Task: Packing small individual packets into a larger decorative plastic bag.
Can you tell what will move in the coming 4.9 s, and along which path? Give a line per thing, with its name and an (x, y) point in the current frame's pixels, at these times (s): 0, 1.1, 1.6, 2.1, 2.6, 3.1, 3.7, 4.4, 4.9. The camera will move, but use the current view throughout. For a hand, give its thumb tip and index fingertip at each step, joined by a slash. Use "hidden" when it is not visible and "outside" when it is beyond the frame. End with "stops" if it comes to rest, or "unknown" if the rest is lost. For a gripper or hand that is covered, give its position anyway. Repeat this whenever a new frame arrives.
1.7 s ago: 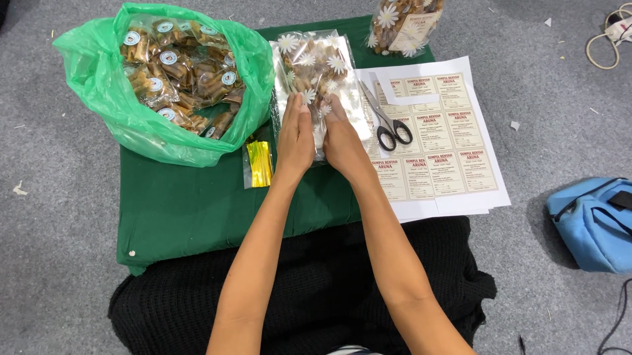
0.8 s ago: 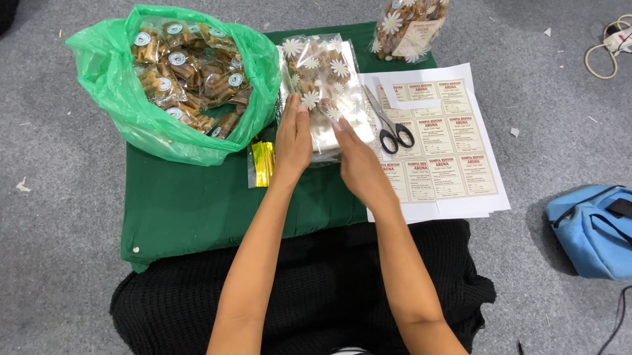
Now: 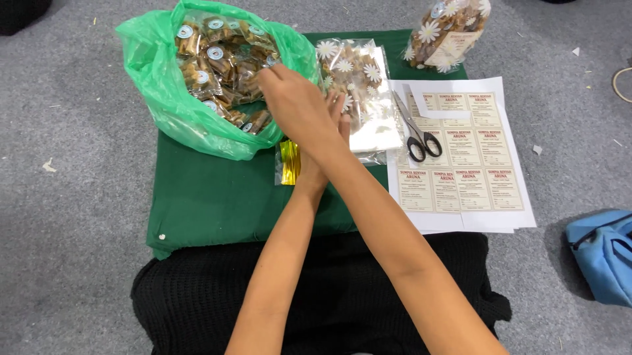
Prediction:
small snack packet with round sticker: (265, 87) (364, 62) (388, 159) (380, 154) (376, 146) (384, 132) (380, 121) (370, 115) (368, 108)
left hand: (348, 121)/(344, 96) (364, 135)/(350, 101) (360, 134)/(366, 124) (369, 127)/(365, 123) (371, 126)/(367, 120) stops
right hand: (266, 83)/(266, 82) (347, 71)/(359, 48) (389, 175)/(394, 147) (387, 173)/(380, 168) (380, 164)/(374, 165) (380, 159)/(379, 144) (379, 147)/(375, 134) (363, 155)/(363, 127) (362, 144)/(367, 121)

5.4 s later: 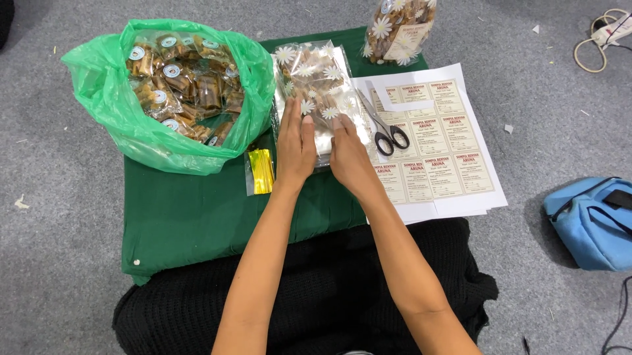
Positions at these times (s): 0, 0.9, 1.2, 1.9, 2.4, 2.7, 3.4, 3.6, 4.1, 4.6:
small snack packet with round sticker: (233, 94) (233, 94) (233, 94) (233, 94) (233, 94) (231, 90) (228, 82) (211, 90) (347, 110) (357, 128)
left hand: (309, 118)/(299, 95) (311, 118)/(303, 97) (312, 118)/(303, 98) (313, 120)/(302, 100) (316, 126)/(312, 102) (321, 125)/(313, 104) (318, 123)/(311, 101) (317, 124)/(311, 102) (321, 123)/(314, 102) (341, 130)/(337, 117)
right hand: (335, 140)/(335, 122) (342, 139)/(334, 113) (342, 150)/(335, 123) (344, 154)/(337, 120) (308, 119)/(307, 110) (212, 101)/(206, 95) (221, 98)/(219, 95) (216, 101)/(208, 93) (368, 106)/(371, 96) (356, 135)/(367, 124)

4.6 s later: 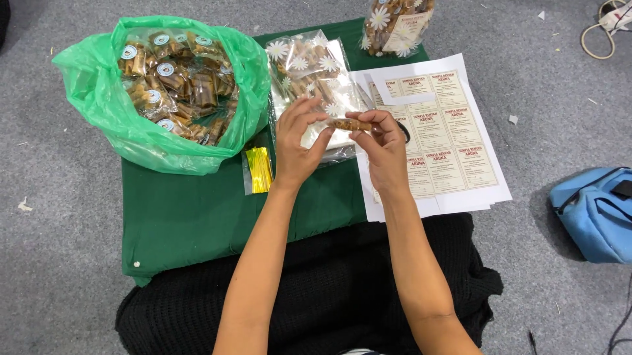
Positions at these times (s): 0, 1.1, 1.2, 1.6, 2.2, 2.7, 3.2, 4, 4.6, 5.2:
small snack packet with round sticker: (350, 124) (330, 145) (332, 144) (362, 142) (356, 132) (355, 128) (348, 123) (341, 107) (336, 101) hidden
left hand: (334, 126)/(330, 113) (321, 123)/(331, 120) (323, 124)/(333, 120) (330, 136)/(330, 113) (335, 128)/(333, 125) (332, 130)/(341, 130) (327, 134)/(341, 118) (329, 139)/(343, 117) (329, 138)/(344, 117) (316, 130)/(329, 110)
right hand: (350, 131)/(360, 120) (329, 159)/(340, 142) (325, 158)/(327, 146) (377, 153)/(378, 147) (365, 143)/(366, 145) (365, 144)/(362, 145) (350, 147)/(348, 133) (338, 145)/(338, 108) (340, 142)/(337, 108) (362, 143)/(352, 127)

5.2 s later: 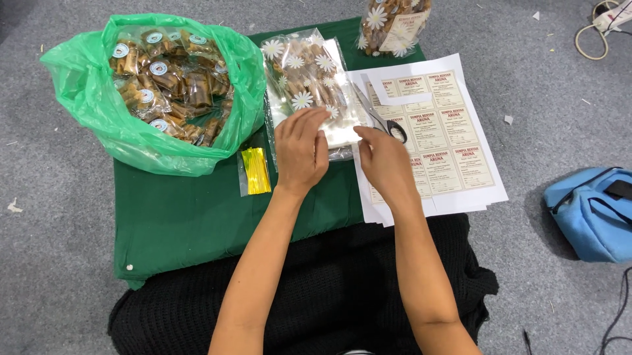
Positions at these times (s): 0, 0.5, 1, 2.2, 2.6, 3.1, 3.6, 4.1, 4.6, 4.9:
small snack packet with round sticker: (210, 130) (210, 130) (211, 128) (307, 119) (312, 118) (331, 128) (341, 135) (336, 140) (371, 148) (355, 147)
left hand: (319, 132)/(332, 112) (337, 137)/(322, 106) (346, 138)/(327, 107) (297, 115)/(292, 98) (300, 115)/(287, 97) (318, 124)/(313, 97) (332, 135)/(318, 103) (328, 138)/(321, 110) (335, 141)/(340, 140) (324, 137)/(344, 119)
right hand: (364, 146)/(354, 129) (245, 109)/(239, 105) (216, 126)/(218, 127) (319, 120)/(311, 115) (320, 143)/(314, 130) (347, 143)/(348, 132) (354, 149)/(363, 153) (349, 160)/(341, 157) (383, 170)/(373, 162) (370, 174)/(359, 159)

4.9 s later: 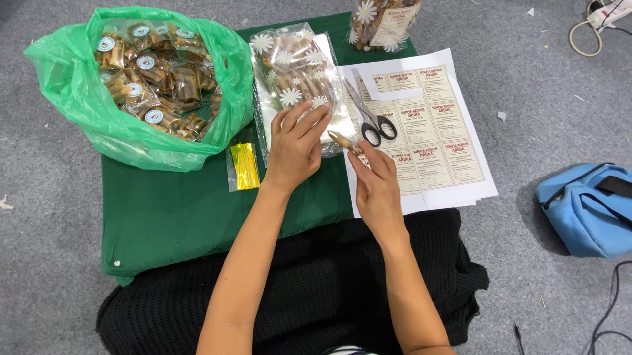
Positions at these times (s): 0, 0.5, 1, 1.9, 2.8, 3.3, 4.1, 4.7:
small snack packet with round sticker: (345, 142) (353, 119) (343, 117) (338, 102) (337, 94) (336, 89) hidden hidden
left hand: (314, 132)/(333, 113) (318, 134)/(335, 113) (318, 135)/(334, 113) (319, 135)/(335, 116) (318, 134)/(336, 115) (320, 136)/(335, 130) (305, 132)/(288, 97) (286, 118)/(269, 94)
right hand: (359, 169)/(348, 153) (348, 156)/(353, 129) (337, 152)/(344, 129) (339, 142)/(333, 117) (338, 138)/(338, 112) (341, 138)/(341, 112) (333, 117)/(338, 95) (320, 121)/(330, 105)

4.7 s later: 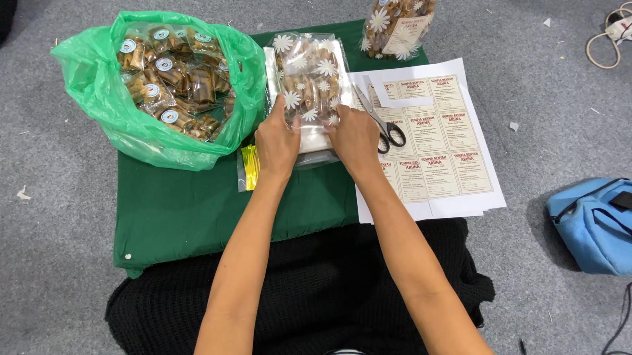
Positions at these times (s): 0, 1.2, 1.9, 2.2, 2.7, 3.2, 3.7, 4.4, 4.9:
clear daisy-print plastic bag: (309, 81) (316, 88) (305, 80) (305, 77) (314, 75) (319, 74) (318, 74) (325, 77) (315, 70)
left hand: (297, 121)/(280, 97) (289, 112)/(296, 94) (260, 20)/(266, 13) outside/(263, 2) (309, 95)/(297, 68) (314, 89)/(293, 43) (320, 95)/(302, 59) (333, 110)/(304, 58) (310, 103)/(297, 65)
right hand: (329, 125)/(340, 110) (359, 96)/(349, 87) (341, 17)/(340, 13) (348, 12)/(346, 10) (362, 35)/outside (349, 75)/(349, 58) (337, 106)/(335, 80) (344, 105)/(352, 92) (350, 89)/(352, 79)

